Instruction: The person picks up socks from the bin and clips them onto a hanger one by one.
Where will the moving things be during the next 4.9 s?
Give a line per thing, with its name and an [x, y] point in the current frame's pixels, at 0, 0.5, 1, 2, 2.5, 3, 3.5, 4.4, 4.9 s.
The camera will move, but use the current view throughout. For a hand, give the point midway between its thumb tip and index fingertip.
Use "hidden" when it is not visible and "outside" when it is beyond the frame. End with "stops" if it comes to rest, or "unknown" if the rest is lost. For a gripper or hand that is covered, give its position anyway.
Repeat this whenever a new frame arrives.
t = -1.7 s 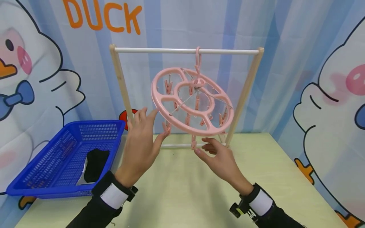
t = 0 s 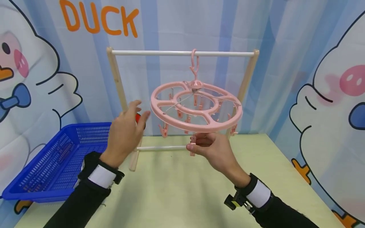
black sock: [91, 163] [91, 163] [97, 166] [109, 144] [158, 168] [182, 172] [187, 167] [186, 162] [184, 163]
left hand: [146, 109] [96, 140] [99, 149] [120, 127] [160, 147] [182, 154] [185, 146] [180, 140] [180, 122]

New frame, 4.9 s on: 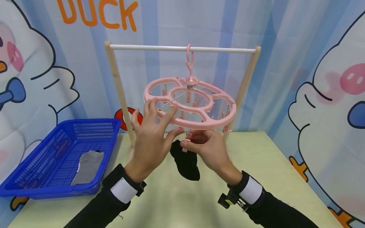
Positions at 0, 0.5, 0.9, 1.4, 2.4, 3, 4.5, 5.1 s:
black sock: [186, 161] [187, 160] [163, 160] stops
left hand: [180, 119] [179, 119] [174, 120] [165, 120] [176, 121] [180, 124] [179, 124] [161, 115]
right hand: [185, 138] [184, 136] [187, 137] [207, 132] [204, 124] [201, 125] [185, 141] [186, 141]

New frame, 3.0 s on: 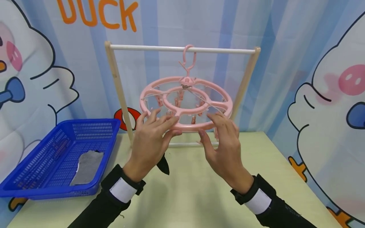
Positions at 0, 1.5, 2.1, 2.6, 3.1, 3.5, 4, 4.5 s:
gray sock: [87, 167] [87, 167] [87, 167] [87, 167] [94, 163] [95, 161] [119, 143] [175, 185]
left hand: [179, 124] [179, 124] [161, 115] [103, 126] [94, 151] [100, 142] [131, 134] [176, 156]
right hand: [200, 125] [185, 141] [186, 141] [184, 142] [186, 142] [188, 142] [186, 141] [188, 139]

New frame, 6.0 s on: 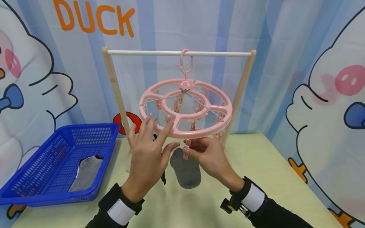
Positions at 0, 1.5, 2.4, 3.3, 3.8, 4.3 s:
gray sock: [186, 168] [171, 167] stops
left hand: [176, 132] [168, 128] [173, 132] [173, 127] stops
right hand: [183, 144] [211, 125] [200, 131] [194, 140] [188, 122] [186, 129]

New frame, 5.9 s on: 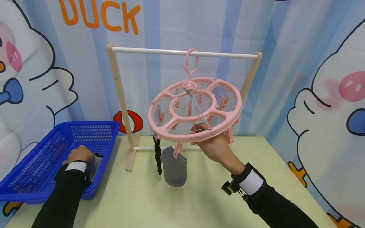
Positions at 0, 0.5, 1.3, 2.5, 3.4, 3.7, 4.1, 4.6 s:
gray sock: [94, 167] [94, 164] [142, 171] [193, 157] stops
left hand: [95, 153] [99, 147] [154, 151] [187, 141] [186, 138] [188, 146] [185, 148] [185, 136]

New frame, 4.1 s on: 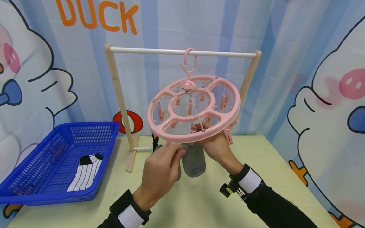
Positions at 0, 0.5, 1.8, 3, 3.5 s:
gray sock: [194, 159] [192, 159] [188, 153] stops
left hand: [184, 148] [184, 136] [183, 134] stops
right hand: [191, 130] [191, 129] [197, 160] [204, 125] [200, 141]

